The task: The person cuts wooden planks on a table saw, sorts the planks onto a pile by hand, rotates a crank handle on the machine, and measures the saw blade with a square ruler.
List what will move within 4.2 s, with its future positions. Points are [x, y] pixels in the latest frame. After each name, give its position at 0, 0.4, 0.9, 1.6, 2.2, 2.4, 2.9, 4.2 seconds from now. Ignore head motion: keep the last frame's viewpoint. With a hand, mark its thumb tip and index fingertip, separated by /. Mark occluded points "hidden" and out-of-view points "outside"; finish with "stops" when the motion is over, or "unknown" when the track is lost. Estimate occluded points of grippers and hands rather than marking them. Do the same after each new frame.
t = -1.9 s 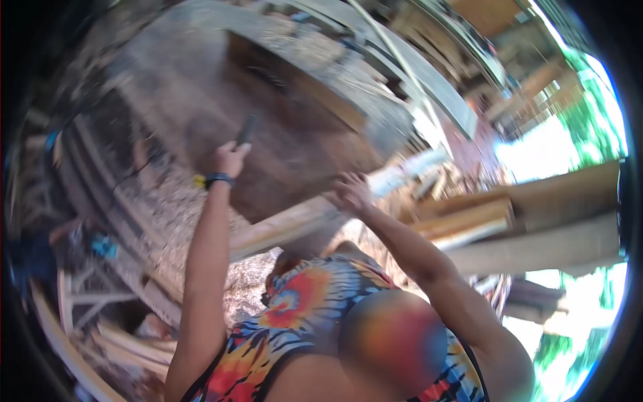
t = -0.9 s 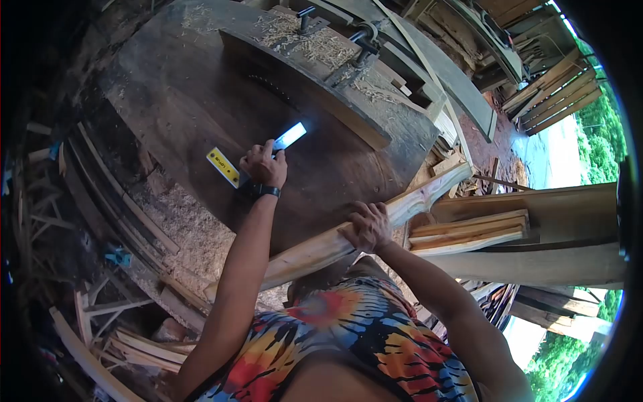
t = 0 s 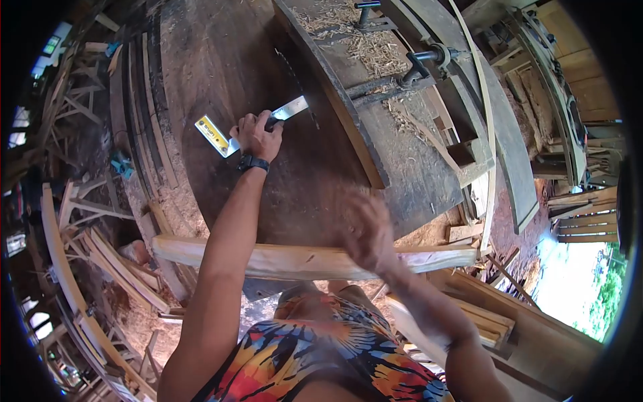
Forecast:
left hand: [278, 122]/[269, 112] [281, 117]/[274, 105] [285, 115]/[280, 101] stops
right hand: [340, 226]/[348, 199] [400, 72]/[415, 62] [396, 56]/[411, 61] [411, 51]/[410, 64] [404, 33]/[408, 25] [367, 6]/[374, 15] [356, 10]/[359, 12] [333, 20]/[317, 17]

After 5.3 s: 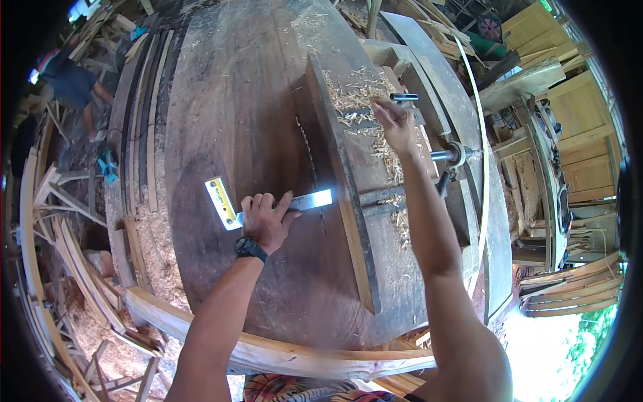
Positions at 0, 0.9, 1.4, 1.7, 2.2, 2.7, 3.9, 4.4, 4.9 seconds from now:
wooden table saw fence: [345, 183] [345, 183] [345, 183] [337, 188] [338, 190] [340, 190] [341, 203] [342, 208] [343, 212]
right hand: [377, 109]/[373, 101] [438, 153]/[454, 148] [403, 168]/[398, 161] [351, 133]/[334, 122] [350, 115]/[337, 107] [365, 115]/[349, 104] [346, 249]/[349, 211] [347, 250]/[350, 214] [312, 330]/[323, 329]

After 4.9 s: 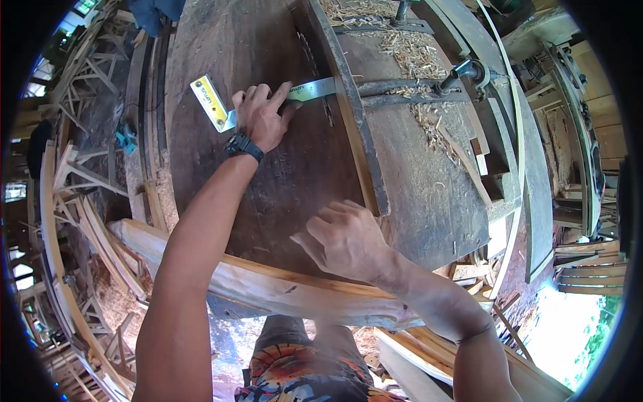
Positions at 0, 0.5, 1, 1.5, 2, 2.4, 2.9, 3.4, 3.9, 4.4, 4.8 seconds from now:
right hand: [310, 236]/[324, 235] [312, 234]/[326, 237] [313, 234]/[326, 240] [317, 233]/[335, 243] [459, 78]/[450, 54] [449, 64]/[465, 65] [446, 67]/[466, 79] [395, 120]/[400, 117] [305, 239]/[317, 241] [310, 221]/[325, 228] [393, 147]/[411, 167]

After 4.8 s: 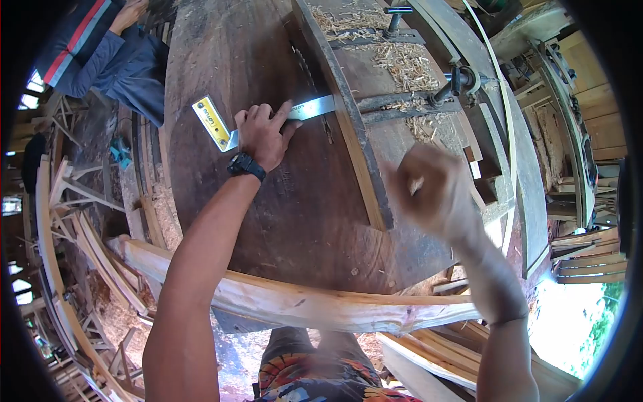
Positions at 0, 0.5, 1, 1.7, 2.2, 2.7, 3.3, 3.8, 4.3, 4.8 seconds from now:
metal try square with yellow handle: [279, 117] [279, 116] [275, 120] [276, 120] [274, 119] [271, 118] [245, 54] [259, 53] stops
metal T-shaped crank handle: [455, 80] [455, 80] [460, 81] [460, 88] [449, 88] [452, 97] [447, 84] [446, 78] stops
left hand: [295, 122]/[291, 103] [294, 121]/[291, 103] [293, 121]/[286, 102] [292, 120]/[287, 101] [289, 119]/[284, 101] [290, 120]/[280, 103] [257, 57]/[254, 44] [279, 54]/[273, 41] stops
right hand: [394, 169]/[411, 186] [421, 99]/[423, 80] [460, 95]/[460, 87] [453, 114]/[446, 91] [436, 82]/[449, 88] [442, 85]/[449, 88] [438, 74]/[444, 80] [436, 70]/[444, 76] stops

